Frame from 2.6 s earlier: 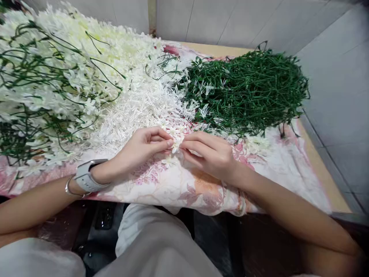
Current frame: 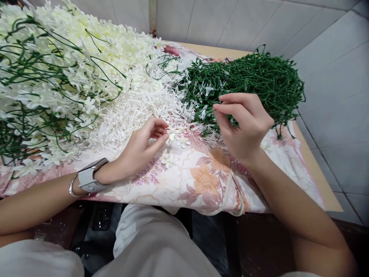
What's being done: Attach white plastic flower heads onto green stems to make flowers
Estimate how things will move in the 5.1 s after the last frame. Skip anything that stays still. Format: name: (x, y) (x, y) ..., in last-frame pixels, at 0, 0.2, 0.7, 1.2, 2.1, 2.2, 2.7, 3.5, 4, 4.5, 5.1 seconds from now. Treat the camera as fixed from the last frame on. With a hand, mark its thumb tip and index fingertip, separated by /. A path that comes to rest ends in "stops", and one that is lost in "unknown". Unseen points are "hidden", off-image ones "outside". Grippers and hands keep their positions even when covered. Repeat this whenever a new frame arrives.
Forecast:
green plastic stem: (212, 112) (212, 117) (185, 133) (176, 125) (174, 128) (171, 133) (167, 136) (161, 147) (164, 153) (163, 163) (164, 169)
white plastic flower head: (172, 135) (172, 136) (176, 137) (177, 143) (179, 142) (180, 139) (190, 129) (185, 139) (183, 141) (182, 145) (180, 149)
left hand: (167, 138)/(168, 129) (167, 138)/(168, 130) (172, 139)/(171, 129) (175, 140)/(171, 130) (173, 140)/(170, 132) (173, 139)/(167, 129) (173, 143)/(177, 128) (173, 136)/(171, 138) (176, 143)/(176, 145) (174, 146)/(174, 151) (174, 151)/(168, 158)
right hand: (217, 110)/(212, 113) (218, 115)/(213, 118) (190, 133)/(190, 133) (185, 143)/(183, 141) (185, 148)/(184, 150) (188, 144)/(186, 146) (196, 131)/(195, 134) (192, 139)/(192, 144) (191, 140)/(189, 145) (188, 147)/(186, 150) (187, 149)/(185, 153)

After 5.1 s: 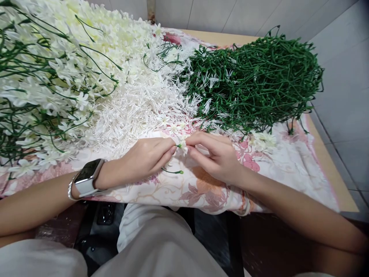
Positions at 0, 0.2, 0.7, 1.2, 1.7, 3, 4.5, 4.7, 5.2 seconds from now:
green plastic stem: (164, 168) (164, 169) (164, 169) (162, 169) (162, 171) (158, 147) (163, 125) stops
white plastic flower head: (182, 147) (181, 149) (181, 151) (182, 150) (181, 152) (167, 124) (176, 123) stops
white plastic flower head: (169, 160) (169, 160) (169, 160) (169, 160) (169, 160) (169, 160) (182, 142) stops
left hand: (174, 150)/(168, 157) (173, 151)/(168, 156) (175, 152)/(168, 159) (175, 152)/(167, 160) (174, 154)/(168, 162) (160, 128)/(160, 130) (172, 142)/(170, 142) stops
right hand: (189, 147)/(186, 152) (188, 149)/(184, 153) (186, 151)/(182, 154) (188, 150)/(182, 151) (186, 152)/(180, 155) (182, 151)/(179, 149) (189, 138)/(185, 141) (188, 138)/(186, 139) (188, 140)/(185, 144)

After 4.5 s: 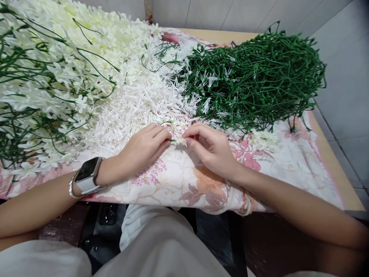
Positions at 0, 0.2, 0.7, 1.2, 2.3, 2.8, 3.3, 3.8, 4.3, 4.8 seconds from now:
green plastic stem: (161, 125) (162, 125) (162, 124) (162, 124) (163, 125) (160, 126) (158, 129) (159, 131) stops
white plastic flower head: (175, 123) (176, 123) (175, 122) (174, 122) (179, 122) (172, 125) (172, 127) (172, 128) stops
white plastic flower head: (181, 142) (181, 141) (180, 142) (180, 143) (180, 146) (178, 147) (177, 150) (178, 150) (179, 149) (178, 153)
left hand: (170, 143)/(169, 143) (172, 144)/(170, 143) (172, 145)/(170, 144) (171, 144)/(171, 143) (174, 149)/(166, 150) (173, 150)/(166, 153) (169, 151)/(163, 155) (167, 151)/(162, 158) (175, 152)/(169, 157) (174, 155)/(167, 161)
right hand: (188, 138)/(184, 142) (187, 138)/(185, 139) (187, 140)/(184, 145) (187, 142)/(183, 144) (185, 145)/(182, 150) (184, 146)/(182, 151) (182, 147)/(181, 152) (183, 148)/(181, 153) (185, 147)/(182, 152) (185, 150)/(182, 155)

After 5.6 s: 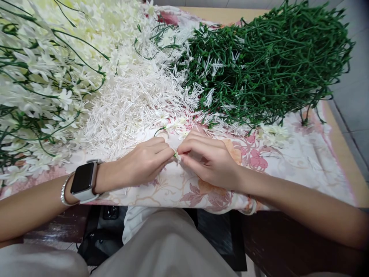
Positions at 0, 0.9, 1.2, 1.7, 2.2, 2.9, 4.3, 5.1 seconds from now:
green plastic stem: (156, 132) (121, 80) (81, 38) (79, 35) (79, 35) (79, 35) hidden hidden
white plastic flower head: (168, 128) (140, 82) hidden hidden hidden hidden hidden hidden
white plastic flower head: (178, 157) (149, 102) (114, 68) hidden hidden hidden hidden hidden
left hand: (171, 157)/(166, 165) (141, 118)/(150, 104) (101, 89)/(109, 61) (100, 90)/(86, 29) (158, 138)/(166, 131) (159, 139)/(163, 137) (166, 142)/(164, 145) (171, 152)/(174, 154)
right hand: (184, 153)/(181, 161) (186, 148)/(182, 146) (187, 148)/(183, 147) (186, 148)/(181, 150) (185, 148)/(180, 149) (179, 145)/(172, 135) (182, 151)/(175, 152) (182, 154)/(182, 160)

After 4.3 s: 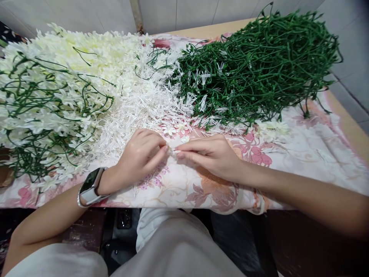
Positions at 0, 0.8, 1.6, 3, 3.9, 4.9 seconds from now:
left hand: (166, 147)/(166, 149) (170, 155)/(174, 156) (170, 153)/(175, 141) (169, 156)/(172, 149) (167, 153)/(172, 149) (167, 157)/(174, 153)
right hand: (181, 154)/(175, 155) (181, 156)/(183, 162) (181, 154)/(181, 158) (184, 152)/(181, 156) (182, 153)/(179, 152) (182, 155)/(178, 158)

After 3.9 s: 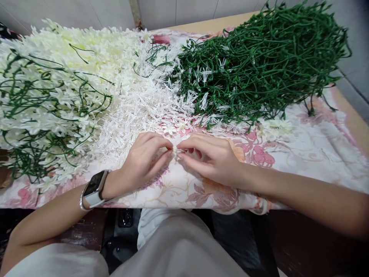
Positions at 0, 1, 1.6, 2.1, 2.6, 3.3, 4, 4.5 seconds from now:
white plastic flower head: (187, 140) (187, 140) (187, 140) (187, 140) (187, 140) (187, 140) (177, 148) (169, 138)
left hand: (167, 153)/(172, 149) (167, 158)/(174, 153) (169, 158)/(176, 152) (165, 148)/(170, 137) (162, 144)/(169, 136) (158, 145)/(170, 135) (169, 154)/(172, 145) (163, 149)/(165, 149)
right hand: (183, 153)/(179, 152) (183, 155)/(179, 158) (183, 153)/(178, 157) (180, 159)/(177, 164) (179, 159)/(178, 154) (196, 132)/(193, 134) (185, 147)/(179, 143) (192, 127)/(191, 124)

